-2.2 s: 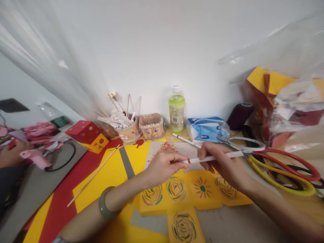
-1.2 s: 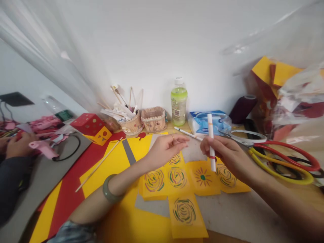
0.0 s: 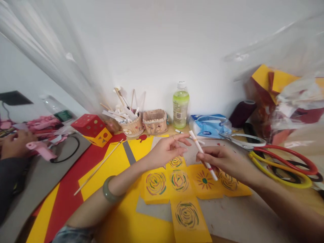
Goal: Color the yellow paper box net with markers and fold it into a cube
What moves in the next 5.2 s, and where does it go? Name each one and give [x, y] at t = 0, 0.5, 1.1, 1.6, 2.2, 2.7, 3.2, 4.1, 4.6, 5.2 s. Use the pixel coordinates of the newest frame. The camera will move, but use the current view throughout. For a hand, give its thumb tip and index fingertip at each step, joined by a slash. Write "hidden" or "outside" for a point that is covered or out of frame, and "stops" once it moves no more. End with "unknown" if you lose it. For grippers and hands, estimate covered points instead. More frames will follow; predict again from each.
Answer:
white marker with red tip: [202, 154] [222, 153] [224, 152] [204, 171] [225, 156] [201, 155] [207, 154] [212, 173] [215, 183] [232, 168]
small white marker cap: [214, 176] [189, 158] [169, 149] [168, 151] [167, 148] [164, 143] [164, 144] [162, 141] [160, 140] hidden
yellow paper box net with colored patterns: [180, 181] [180, 181] [180, 181] [180, 181] [180, 181] [180, 181] [180, 181] [180, 181] [185, 153] [185, 152]
left hand: [186, 150]/[190, 135] [195, 162]/[193, 164] [172, 148]/[167, 156] [173, 153]/[169, 158] [171, 148]/[168, 155] [168, 142]/[168, 149] [168, 143]/[170, 149] [166, 140]/[168, 146] [166, 141]/[167, 144] [194, 206]/[187, 199]
right hand: [196, 155]/[202, 166] [203, 153]/[201, 157] [205, 147]/[211, 152] [185, 166]/[195, 172] [201, 151]/[212, 157] [185, 151]/[194, 156] [189, 149]/[197, 157] unknown

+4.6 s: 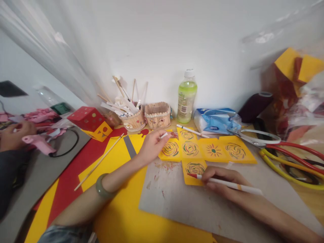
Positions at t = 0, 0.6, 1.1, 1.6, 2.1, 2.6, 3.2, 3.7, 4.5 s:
white marker with red tip: [226, 184] [247, 168] [228, 174] [225, 177] [225, 178] [227, 178] [225, 179] [229, 178] [235, 174]
left hand: [170, 136]/[171, 140] [201, 207]/[192, 199] [201, 206]/[196, 196] stops
right hand: [204, 181]/[204, 184] [217, 160]/[226, 170] [203, 165]/[214, 173] [201, 167]/[210, 175] [201, 168]/[211, 177] [202, 166]/[211, 175] [202, 167]/[211, 176] [204, 166]/[215, 175] [209, 164]/[221, 172]

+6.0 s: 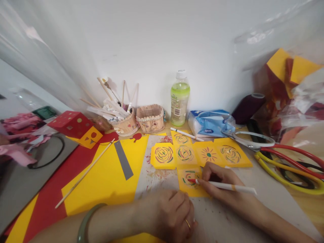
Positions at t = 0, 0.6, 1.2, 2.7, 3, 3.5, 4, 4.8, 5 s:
white marker with red tip: [223, 186] [224, 186] [228, 187] [235, 183] [232, 184] stops
right hand: [198, 177]/[209, 186] [199, 177]/[211, 185] [202, 178]/[213, 185] [207, 173]/[223, 182] [205, 173]/[218, 182] [204, 173]/[218, 181] [204, 172]/[216, 181] [205, 173]/[219, 183] [205, 173]/[219, 182]

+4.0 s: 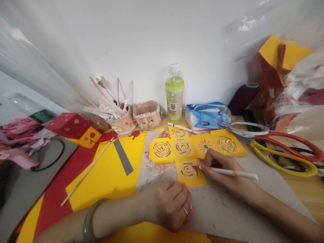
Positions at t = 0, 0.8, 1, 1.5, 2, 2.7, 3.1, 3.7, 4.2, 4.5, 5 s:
white marker with red tip: [225, 172] [227, 173] [226, 173] [229, 173] [229, 170] [213, 174] [211, 175] [213, 173] [214, 173] [214, 173] [222, 170]
right hand: [200, 163]/[212, 171] [202, 164]/[215, 172] [202, 164]/[215, 172] [202, 165]/[216, 172] [203, 163]/[217, 170] [191, 167]/[198, 173] [190, 168]/[198, 175] [193, 166]/[199, 173] [193, 164]/[201, 172] [193, 164]/[201, 171] [197, 163]/[207, 169]

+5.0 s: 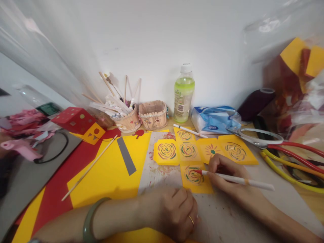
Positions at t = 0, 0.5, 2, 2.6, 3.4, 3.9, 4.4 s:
white marker with red tip: [233, 179] [231, 180] [223, 181] [224, 181] [227, 182] [248, 165] [251, 170]
right hand: [205, 170]/[216, 177] [205, 168]/[220, 180] [199, 173]/[212, 182] [200, 173]/[213, 182] [202, 174]/[216, 183] [222, 150]/[229, 163] [217, 161]/[232, 167]

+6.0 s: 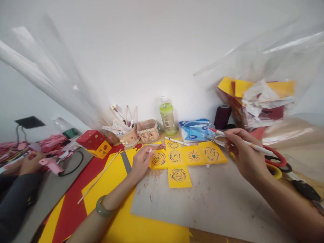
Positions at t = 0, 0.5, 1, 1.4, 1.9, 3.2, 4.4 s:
white marker with red tip: [240, 140] [236, 141] [233, 144] [217, 155] [212, 160] [204, 168] [206, 170]
yellow paper box net with colored patterns: [175, 157] [175, 157] [171, 160] [153, 159] [155, 166] [152, 162] [152, 162]
left hand: [152, 151]/[154, 150] [153, 150]/[156, 150] [150, 153]/[152, 155] [138, 147]/[141, 143] [175, 194]/[180, 189] [181, 195]/[184, 184] [180, 191]/[183, 183]
right hand: [226, 131]/[227, 138] [223, 131]/[226, 144] [214, 135]/[222, 148] [199, 147]/[204, 157] [192, 156]/[199, 163] [185, 163]/[194, 170] [186, 164]/[195, 170]

